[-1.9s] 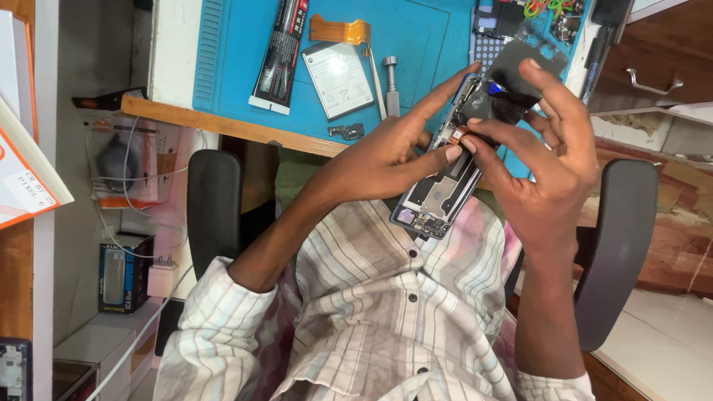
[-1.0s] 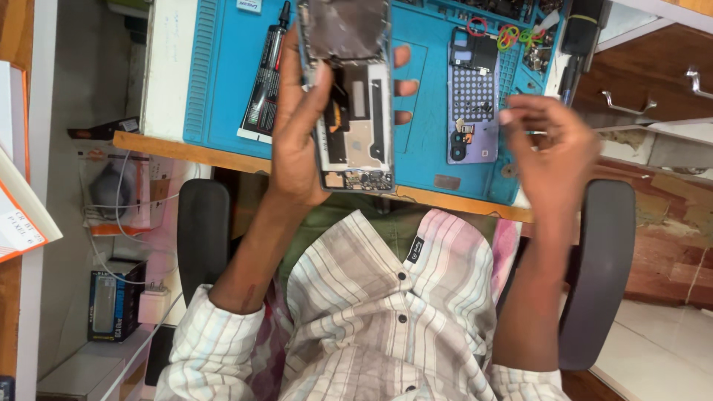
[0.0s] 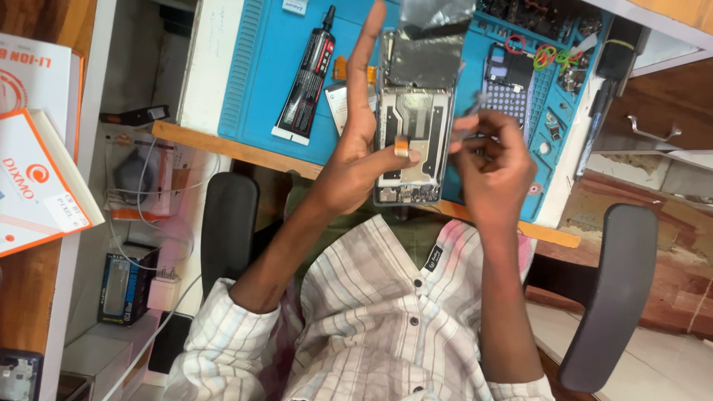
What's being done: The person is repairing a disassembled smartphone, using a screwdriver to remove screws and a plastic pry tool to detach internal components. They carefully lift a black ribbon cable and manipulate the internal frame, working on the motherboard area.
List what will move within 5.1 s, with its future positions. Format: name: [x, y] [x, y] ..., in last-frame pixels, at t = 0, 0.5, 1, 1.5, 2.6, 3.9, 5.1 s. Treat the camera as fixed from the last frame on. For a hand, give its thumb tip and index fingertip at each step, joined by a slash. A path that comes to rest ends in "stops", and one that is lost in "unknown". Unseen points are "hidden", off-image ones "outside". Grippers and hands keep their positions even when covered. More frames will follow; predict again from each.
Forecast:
opened smartphone with black film flap: [416, 117] [439, 144] [453, 148] [441, 163] [436, 163] [434, 158] [436, 168]
silver precision screwdriver: [474, 125] [588, 75] [621, 125] [524, 109] [491, 118] [608, 116] [494, 120]
left hand: [416, 154]/[368, 15] [411, 176]/[427, 49] [437, 178]/[440, 66] [444, 182]/[456, 83] [464, 200]/[454, 83] [443, 183]/[443, 75] [447, 151]/[443, 89]
right hand: [460, 144]/[474, 118] [552, 77]/[580, 77] [580, 126]/[675, 92] [501, 110]/[587, 79] [468, 120]/[522, 88] [543, 143]/[645, 85] [452, 147]/[467, 100]

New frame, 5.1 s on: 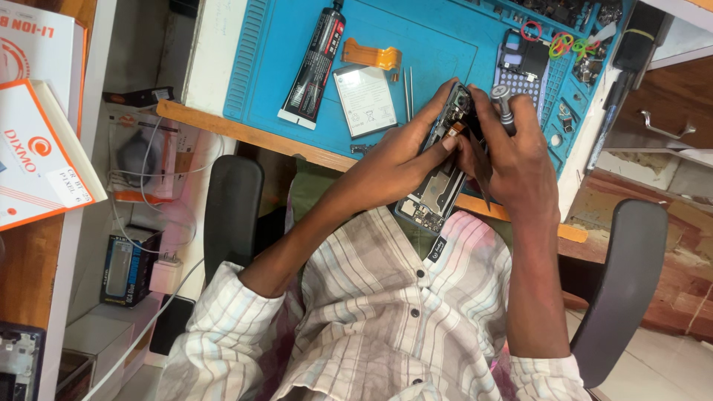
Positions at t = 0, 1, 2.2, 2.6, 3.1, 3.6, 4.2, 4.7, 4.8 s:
opened smartphone with black film flap: [442, 159] [441, 139] [446, 152] [443, 154] [434, 153] [432, 148] [430, 145] [437, 140] [440, 140]
silver precision screwdriver: [505, 110] [576, 111] [565, 116] [564, 119] [527, 114] [538, 108] [600, 122] [602, 138] [608, 143]
left hand: [455, 142]/[453, 77] [462, 146]/[445, 50] [466, 157]/[465, 71] [459, 163]/[452, 82] [448, 143]/[455, 65] [454, 137]/[443, 61] [455, 136]/[440, 54] [455, 147]/[433, 45] [443, 155]/[433, 52]
right hand: [460, 138]/[477, 90] [563, 103]/[581, 67] [551, 111]/[646, 97] [547, 111]/[639, 105] [524, 107]/[550, 82] [549, 112]/[606, 72] [605, 118]/[597, 114] [611, 133]/[603, 127] [609, 134]/[603, 139]

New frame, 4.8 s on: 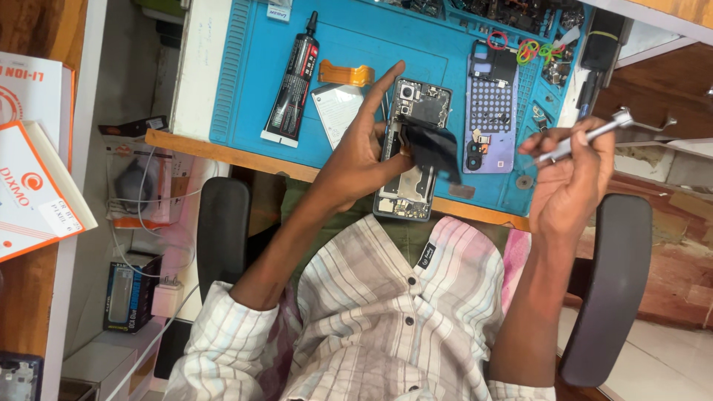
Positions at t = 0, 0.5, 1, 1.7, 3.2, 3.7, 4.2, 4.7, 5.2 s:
opened smartphone with black film flap: [412, 150] [420, 170] [415, 173] [419, 162] [410, 155] [416, 152] stops
silver precision screwdriver: [577, 141] [504, 128] [495, 145] hidden hidden hidden hidden hidden [519, 124]
left hand: [416, 164]/[399, 69] [432, 172]/[430, 84] [433, 160]/[433, 80] [420, 150]/[417, 113] [415, 136]/[415, 102] [421, 136]/[426, 110] [419, 141]/[424, 119] [420, 139]/[425, 123] [417, 137]/[418, 123]
right hand: [576, 133]/[573, 137] [431, 157]/[488, 125] [452, 141]/[488, 141] [453, 149]/[475, 117] [431, 144]/[452, 108] [448, 142]/[473, 114] [454, 142]/[483, 111] [453, 142]/[482, 111] [441, 145]/[485, 124]

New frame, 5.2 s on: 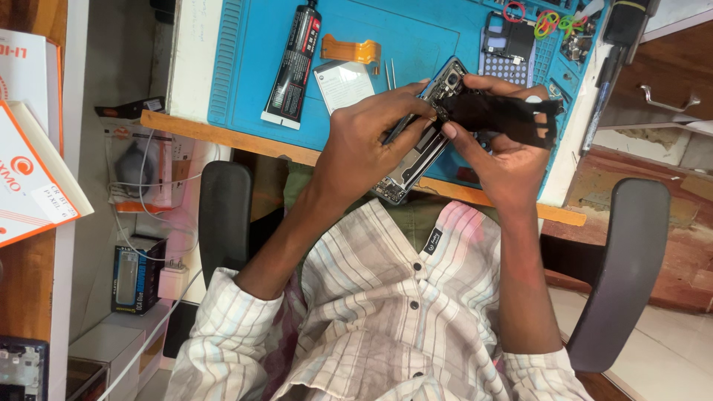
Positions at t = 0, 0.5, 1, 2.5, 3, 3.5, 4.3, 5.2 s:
silver precision screwdriver: [533, 105] hidden hidden [541, 133] [509, 152] [491, 177] hidden hidden
left hand: [423, 119]/[424, 104] [427, 115]/[418, 91] [429, 125]/[424, 70] [429, 114]/[419, 75] [424, 108]/[408, 74] [421, 108]/[401, 76] [426, 116]/[411, 79] [426, 117]/[413, 81]
right hand: [447, 128]/[496, 105] [441, 129]/[467, 92] [434, 129]/[459, 92] [524, 133]/[540, 126] [499, 137]/[512, 150] [463, 143]/[477, 150] [427, 166]/[424, 160] [436, 167]/[434, 163]

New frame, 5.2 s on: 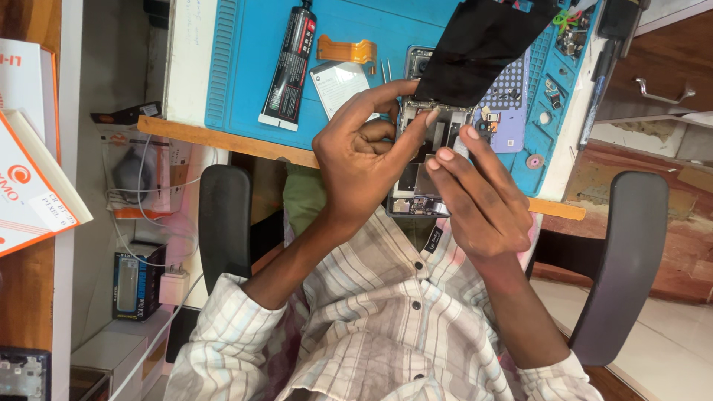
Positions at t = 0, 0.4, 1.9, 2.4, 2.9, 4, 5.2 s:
silver precision screwdriver: hidden [505, 169] [525, 129] [507, 122] [523, 159] hidden hidden
right hand: [435, 167]/[434, 163] [495, 149]/[493, 145] [470, 128]/[497, 109] [489, 113]/[494, 99] [518, 151]/[544, 168] [440, 164]/[462, 182] [420, 167]/[429, 168]

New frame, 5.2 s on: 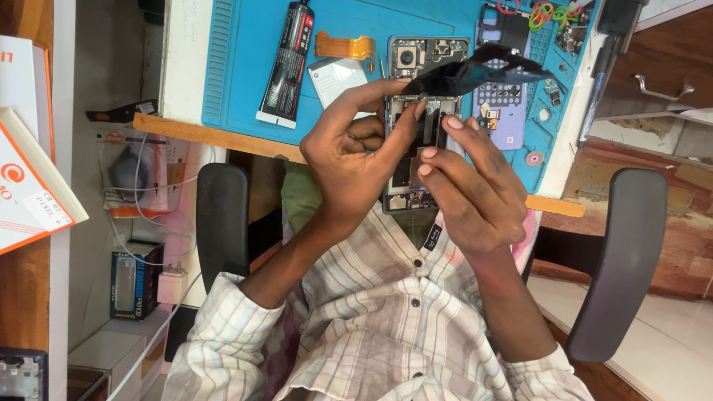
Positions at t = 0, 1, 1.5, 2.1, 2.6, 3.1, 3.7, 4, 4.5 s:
silver precision screwdriver: hidden hidden [604, 153] [500, 129] [471, 114] [478, 135] [487, 133] stops
left hand: [411, 108]/[398, 83] [403, 116]/[396, 89] [398, 130]/[394, 100] [410, 128]/[409, 98] [422, 120]/[395, 48] [425, 122]/[405, 53] [429, 146]/[417, 51] [435, 139]/[423, 57] [432, 129]/[420, 58]
right hand: [417, 166]/[427, 167] [476, 177]/[480, 178] [613, 148]/[678, 143] [480, 131]/[482, 83] [433, 114]/[463, 52] [436, 114]/[456, 67] [452, 112]/[472, 73] [458, 108]/[475, 69] [444, 111]/[469, 74]

